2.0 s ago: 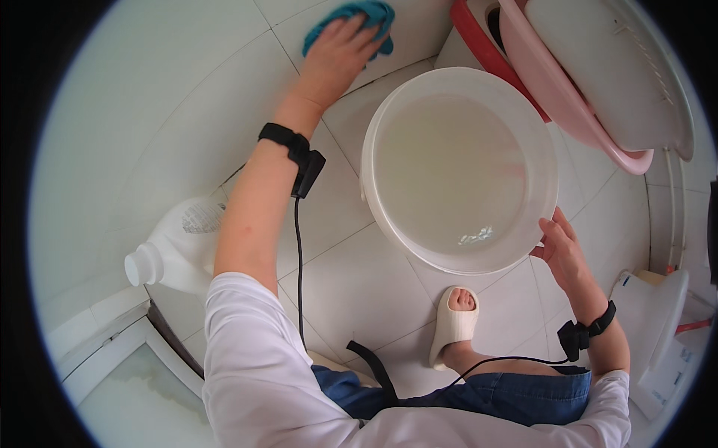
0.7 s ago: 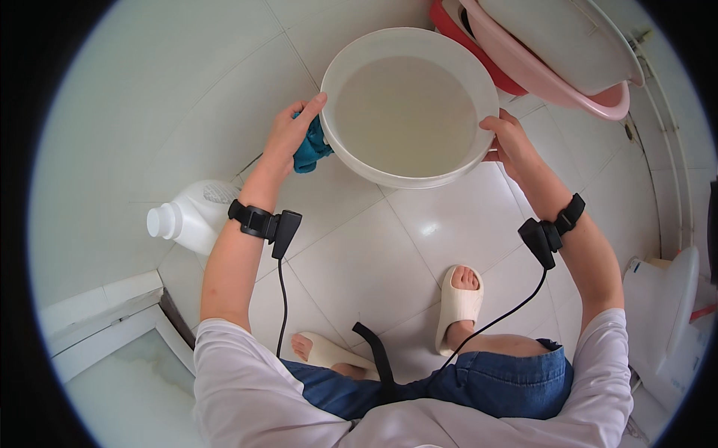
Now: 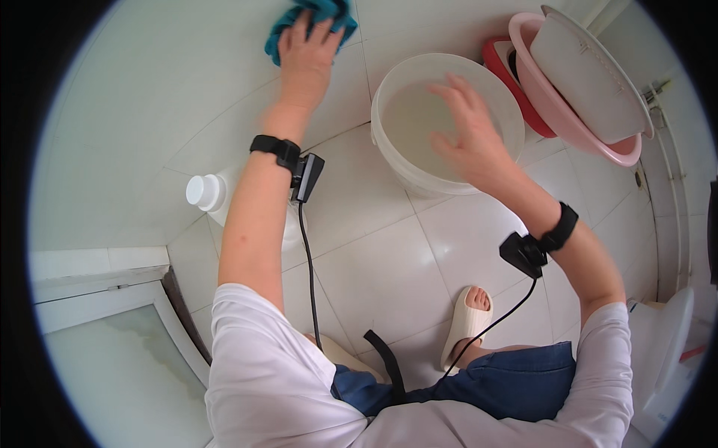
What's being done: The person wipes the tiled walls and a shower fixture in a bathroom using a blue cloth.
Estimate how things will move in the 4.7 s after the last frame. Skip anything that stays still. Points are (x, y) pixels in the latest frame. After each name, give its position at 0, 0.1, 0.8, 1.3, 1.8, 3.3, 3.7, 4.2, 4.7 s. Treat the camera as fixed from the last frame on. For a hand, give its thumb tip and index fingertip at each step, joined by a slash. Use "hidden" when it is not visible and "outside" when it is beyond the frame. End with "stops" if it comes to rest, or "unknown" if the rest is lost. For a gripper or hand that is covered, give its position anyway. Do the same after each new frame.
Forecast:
teal blue cloth: (314, 20) (336, 36) (304, 95) (269, 140) (172, 110) hidden (97, 63) hidden hidden
white detergent bottle: (222, 199) (222, 199) (222, 199) (222, 199) (240, 202) (338, 161) stops
left hand: (328, 43)/(341, 18) (343, 60)/(355, 47) (300, 119)/(315, 104) (272, 151)/(272, 136) (174, 125)/(173, 102) unknown
right hand: (436, 132)/(436, 83) (395, 128)/(387, 85) (358, 133)/(350, 108) (323, 180)/(313, 164) (257, 243)/(269, 222) (370, 217)/(383, 189) (295, 230)/(285, 199) (283, 112)/(275, 73) (323, 77)/(313, 43)

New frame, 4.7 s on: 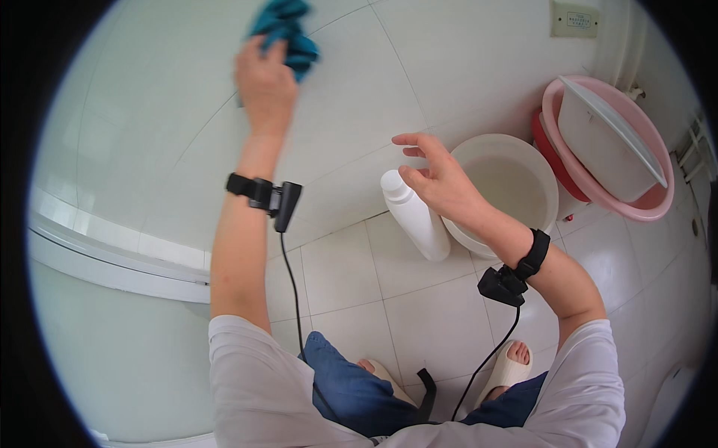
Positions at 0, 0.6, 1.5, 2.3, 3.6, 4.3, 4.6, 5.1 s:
teal blue cloth: (284, 34) (343, 109) (367, 171) (334, 151) (294, 46) (340, 9) (340, 37) (362, 38)
left hand: (249, 56)/(248, 33) (338, 132)/(348, 129) (353, 186)/(338, 147) (336, 144)/(320, 127) (305, 70)/(326, 43) (357, 33)/(383, 8) (351, 58)/(377, 32) (371, 64)/(396, 40)
right hand: (404, 169)/(398, 144) (395, 180)/(390, 156) (375, 149)/(367, 144) (337, 159)/(339, 126) (384, 152)/(385, 110) (402, 112)/(407, 77) (405, 114)/(409, 82) (457, 55)/(459, 35)

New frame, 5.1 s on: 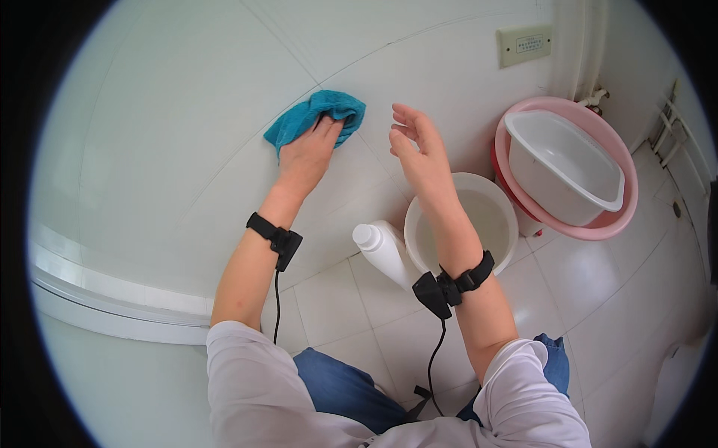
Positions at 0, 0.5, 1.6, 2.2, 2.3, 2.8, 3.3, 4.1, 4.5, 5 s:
teal blue cloth: (316, 116) (332, 80) (424, 28) outside outside outside (203, 138) (314, 155) (193, 115) (114, 112)
left hand: (328, 138)/(345, 114) (339, 113)/(365, 76) (426, 52)/(446, 45) outside (382, 23)/(410, 9) outside (227, 148)/(229, 123) (318, 170)/(337, 155) (225, 134)/(218, 100) (133, 100)/(117, 99)
right hand: (392, 133)/(395, 106) (425, 130)/(425, 111) (431, 133)/(425, 119) (427, 130)/(419, 119) (424, 132)/(416, 121) (416, 142)/(407, 130) (398, 160)/(389, 151) (383, 169)/(374, 161) (383, 194)/(374, 186) (327, 152)/(322, 153)

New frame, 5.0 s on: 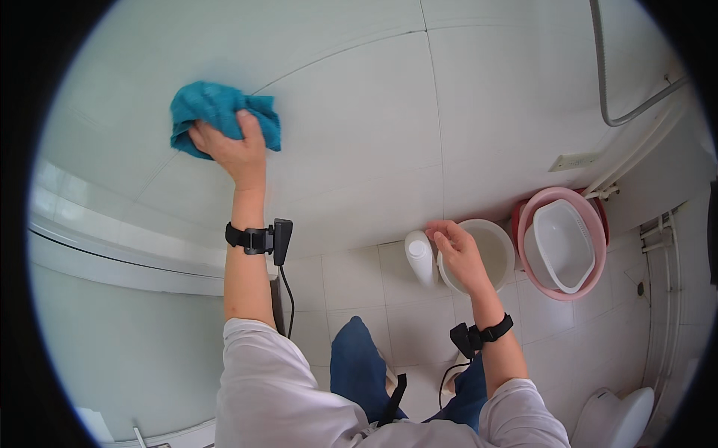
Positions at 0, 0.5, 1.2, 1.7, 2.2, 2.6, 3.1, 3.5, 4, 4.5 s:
teal blue cloth: (222, 115) (366, 138) (340, 84) outside (239, 120) (206, 112) outside hidden hidden hidden
left hand: (254, 110)/(225, 98) (373, 148)/(389, 140) (340, 101)/(362, 88) outside (230, 116)/(254, 89) (188, 104)/(198, 93) outside unknown
right hand: (437, 233)/(429, 224) (446, 255)/(441, 250) (438, 221)/(432, 214) (373, 120)/(369, 116) (255, 91)/(286, 75) (230, 89)/(230, 85) (399, 40)/(389, 35) (420, 33)/(409, 27) (361, 24)/(356, 17) unknown

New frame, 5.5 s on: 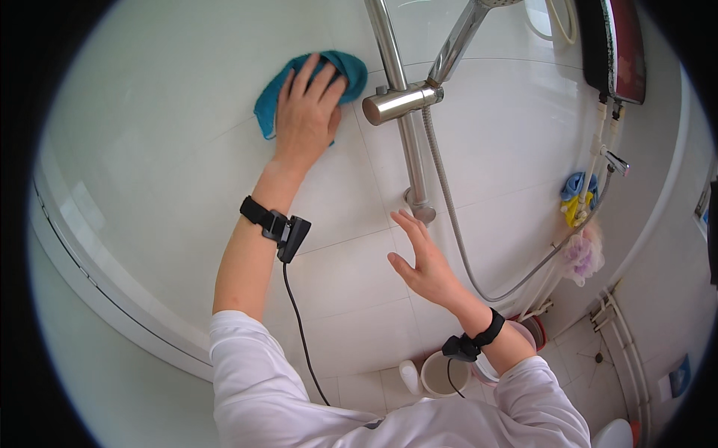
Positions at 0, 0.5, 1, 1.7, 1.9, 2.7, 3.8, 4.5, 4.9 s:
teal blue cloth: (307, 85) (275, 37) (331, 208) (510, 233) (547, 139) (450, 173) (353, 158) (383, 248) (356, 226)
left hand: (333, 104)/(344, 82) (311, 41)/(317, 19) (345, 221)/(356, 212) (515, 275)/(500, 239) (491, 297)/(477, 265) (431, 312)/(429, 294) (380, 172)/(387, 149) (390, 253)/(403, 241) (376, 234)/(380, 218)
right hand: (391, 256)/(395, 214) (383, 254)/(382, 212) (394, 278)/(391, 246) (508, 242)/(515, 224) (532, 158)/(553, 141) (461, 188)/(446, 177) (453, 307)/(448, 277) (468, 313)/(465, 290) (472, 311)/(471, 289)

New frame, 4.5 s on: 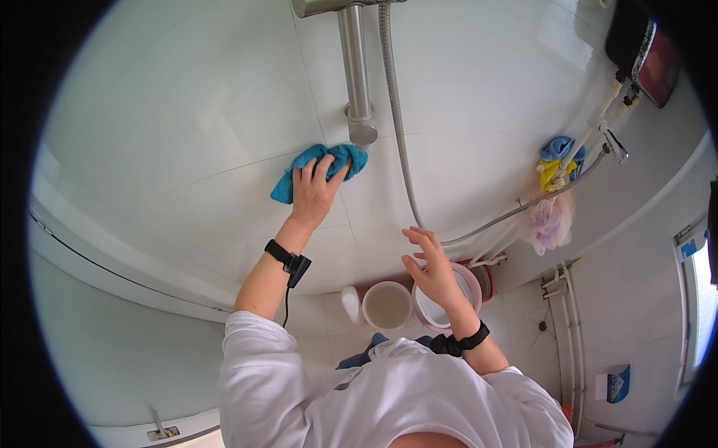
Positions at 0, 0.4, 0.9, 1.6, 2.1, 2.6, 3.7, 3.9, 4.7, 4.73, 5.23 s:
teal blue cloth: (320, 168) (290, 142) (411, 209) outside outside (483, 178) (505, 274) (513, 288) (516, 214) (515, 213) (507, 245)
left hand: (327, 174)/(342, 162) (314, 151)/(318, 134) (405, 219)/(424, 201) (532, 36)/(545, 19) (522, 7)/outside (482, 184)/(491, 179) (504, 270)/(500, 267) (515, 282)/(510, 284) (522, 224)/(511, 217) (519, 224)/(509, 218) (511, 241)/(504, 240)
right hand: (405, 255)/(406, 228) (410, 254)/(413, 228) (428, 259)/(435, 237) (521, 241)/(522, 223) (538, 253)/(536, 240) (526, 276)/(523, 264) (506, 290)/(517, 268) (511, 301)/(520, 284) (514, 221)/(517, 210) (512, 221)/(515, 211) (507, 231)/(511, 228)

